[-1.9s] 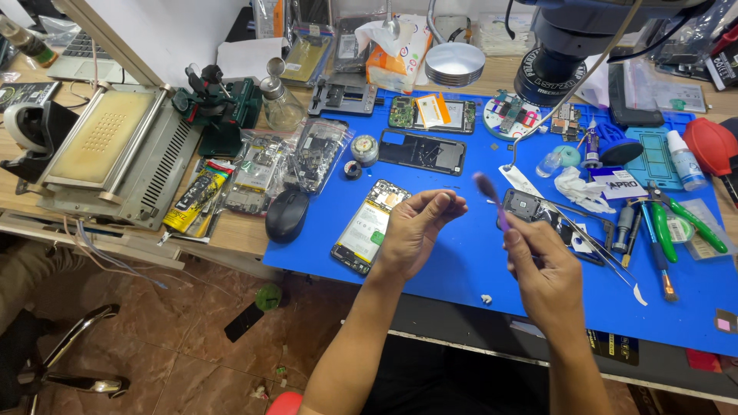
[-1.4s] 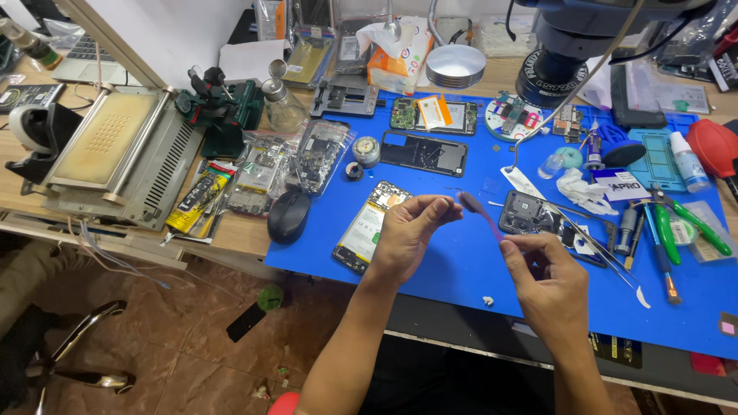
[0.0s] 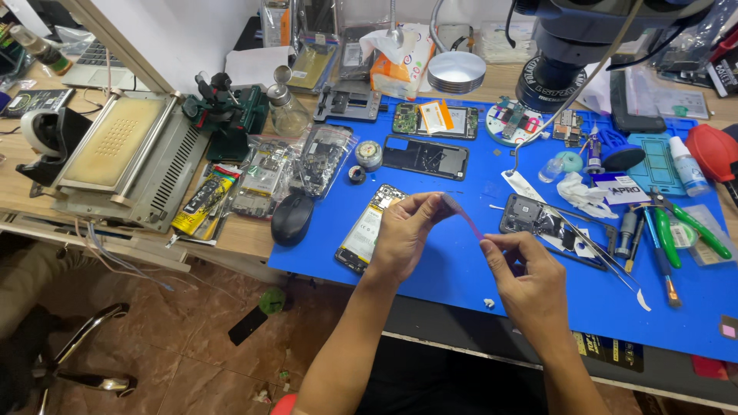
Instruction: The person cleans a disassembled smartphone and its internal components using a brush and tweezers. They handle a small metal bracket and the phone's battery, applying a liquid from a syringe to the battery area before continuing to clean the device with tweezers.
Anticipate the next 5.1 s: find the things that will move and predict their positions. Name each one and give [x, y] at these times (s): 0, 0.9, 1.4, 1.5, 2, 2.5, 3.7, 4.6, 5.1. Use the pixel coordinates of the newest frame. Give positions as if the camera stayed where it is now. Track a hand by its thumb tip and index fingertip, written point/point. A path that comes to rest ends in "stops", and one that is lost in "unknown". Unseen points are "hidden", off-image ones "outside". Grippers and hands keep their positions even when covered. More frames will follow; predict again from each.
purple toothbrush: [475, 229] [474, 211] [490, 209] [493, 207] [495, 212] [495, 215] [500, 211] [486, 239] [476, 232]
small metal bracket: [447, 204] [463, 213] [462, 220] [462, 218] [469, 216] [461, 230] [466, 221] [456, 212] [454, 209]
left hand: [436, 200]/[447, 197] [449, 207]/[455, 205] [453, 210]/[464, 205] [454, 210]/[466, 203] [452, 209]/[463, 202] [459, 219]/[468, 212] [467, 219]/[463, 210] [441, 209]/[449, 204] [449, 210]/[457, 207]
right hand: [484, 247]/[484, 243] [484, 224]/[485, 220] [465, 226]/[469, 222] [468, 224]/[471, 222] [481, 224]/[474, 229] [472, 228]/[463, 233] [510, 220]/[502, 212] [495, 257]/[494, 237] [484, 246]/[484, 239]

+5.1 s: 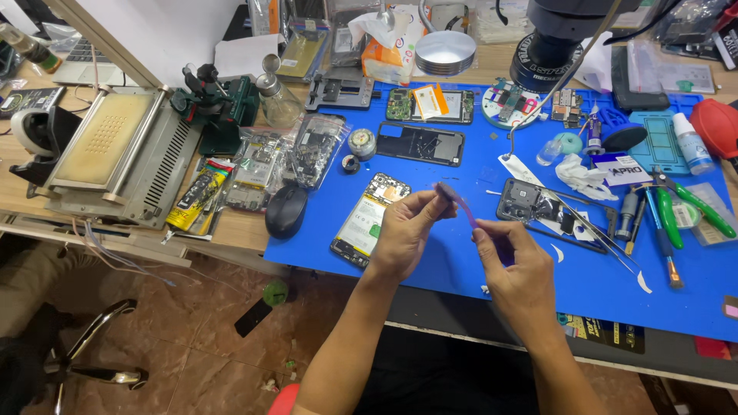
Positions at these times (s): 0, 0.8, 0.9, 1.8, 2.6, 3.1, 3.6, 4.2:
purple toothbrush: [470, 219] [488, 202] [498, 214] [490, 219] [495, 209] [624, 201] [599, 211] [599, 211]
small metal bracket: [447, 197] [455, 193] [445, 197] [464, 202] hidden hidden hidden [455, 217]
thin black scalpel tool with brass tip: hidden hidden hidden hidden hidden hidden [647, 202] [672, 201]
right hand: [477, 233]/[478, 226] [490, 216]/[494, 209] [476, 224]/[497, 211] [473, 206]/[480, 216] [470, 226]/[490, 207] [643, 194]/[648, 189] [637, 220]/[649, 226] [650, 226]/[653, 198]

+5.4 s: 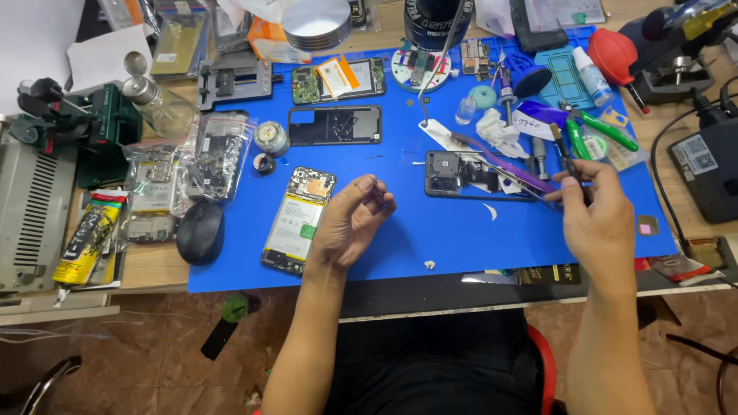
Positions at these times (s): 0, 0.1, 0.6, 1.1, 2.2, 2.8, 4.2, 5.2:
small metal bracket: [378, 198] [379, 199] [379, 192] [379, 179] stops
thin black scalpel tool with brass tip: [566, 159] [578, 168] [477, 206] [414, 164] [410, 167] [410, 169] [419, 169] [419, 168]
left hand: [369, 180]/[374, 179] [371, 181]/[374, 180] [370, 181]/[374, 177] [365, 165]/[371, 160] [372, 173]/[380, 166] stops
right hand: [571, 180]/[571, 167] [580, 185]/[584, 169] [476, 208]/[460, 196] [401, 166]/[394, 158] [382, 167]/[380, 166] stops

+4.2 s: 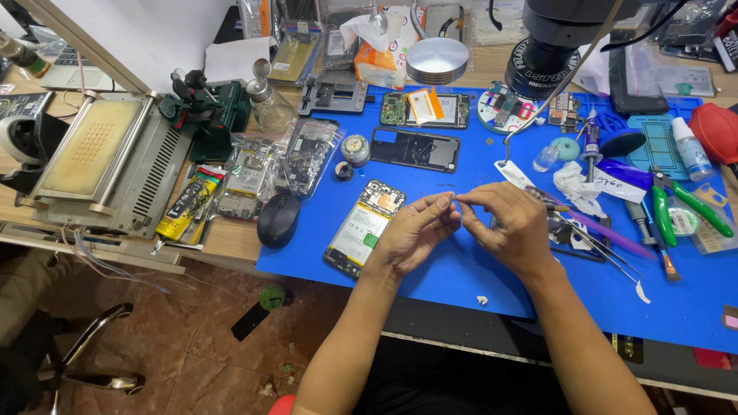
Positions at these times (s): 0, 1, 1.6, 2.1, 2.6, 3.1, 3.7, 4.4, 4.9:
thin black scalpel tool with brass tip: [496, 203] [496, 202] [496, 202] [496, 203] [507, 204] [508, 205] [498, 200] [507, 213] [488, 248]
left hand: [444, 200]/[453, 196] [446, 200]/[454, 197] [446, 201]/[455, 196] [446, 201]/[455, 196] [446, 201]/[454, 197] [445, 201]/[453, 197] [445, 200]/[454, 194] [433, 188]/[456, 188] [442, 198]/[451, 189]
right hand: [460, 199]/[460, 200] [461, 197]/[460, 198] [461, 200]/[460, 200] [460, 200]/[460, 201] [462, 202]/[462, 204] [462, 204]/[461, 207] [471, 201]/[474, 191] [472, 203]/[473, 203] [463, 200]/[456, 206]

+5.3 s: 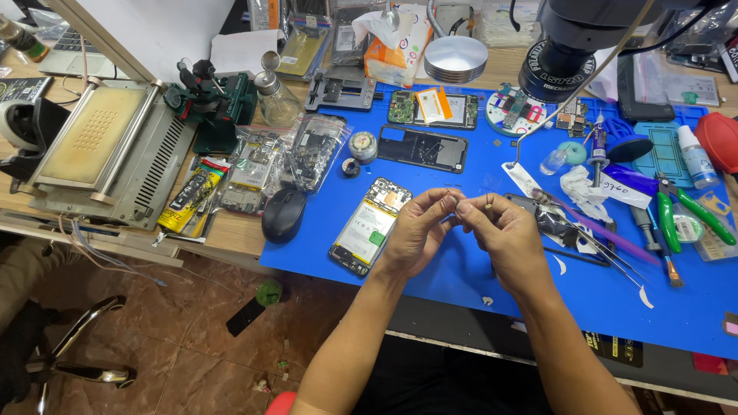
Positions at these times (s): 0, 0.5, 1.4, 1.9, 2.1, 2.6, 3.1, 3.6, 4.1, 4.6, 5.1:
small metal bracket: [455, 209] [440, 202] [449, 201] [451, 201] [451, 202] [451, 201] [452, 202] [453, 203] [452, 203] [452, 204] [458, 210]
thin black scalpel tool with brass tip: [491, 219] [519, 202] [527, 204] [529, 204] [530, 203] [530, 205] [530, 205] [529, 204] [528, 206] [528, 206] [512, 214]
left hand: [454, 196]/[463, 190] [451, 201]/[458, 194] [458, 204]/[463, 204] [458, 205]/[461, 205] [459, 205]/[462, 205] [458, 205]/[461, 204] [460, 206]/[462, 207] [460, 207]/[464, 206] stops
right hand: [462, 205]/[459, 208] [490, 196]/[490, 190] [476, 203]/[475, 200] [477, 203]/[476, 201] [477, 204]/[477, 203] [476, 208]/[476, 207] [478, 206]/[480, 206] [478, 202]/[478, 204] [478, 204]/[478, 204] [478, 208]/[479, 210] [474, 209]/[477, 203]

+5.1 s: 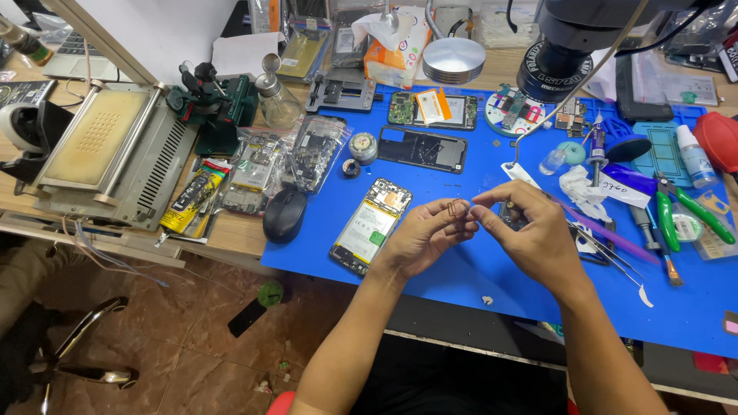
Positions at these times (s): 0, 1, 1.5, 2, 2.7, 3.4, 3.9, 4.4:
small metal bracket: [458, 210] [483, 212] [460, 196] [465, 195] [471, 196] [464, 190] [459, 190] [468, 202]
thin black scalpel tool with brass tip: [511, 214] [562, 249] [496, 248] [494, 233] [492, 237] [496, 229] [510, 215] [521, 216]
left hand: [463, 207]/[468, 206] [466, 217]/[474, 213] [457, 207]/[459, 202] [459, 203]/[463, 205] [463, 205]/[464, 200] [455, 200]/[462, 198] stops
right hand: [473, 209]/[476, 204] [550, 226]/[538, 231] [469, 222]/[474, 217] [470, 206]/[473, 207] [471, 211]/[474, 211] [469, 213]/[476, 204] [497, 214]/[488, 204] [491, 217]/[482, 206]

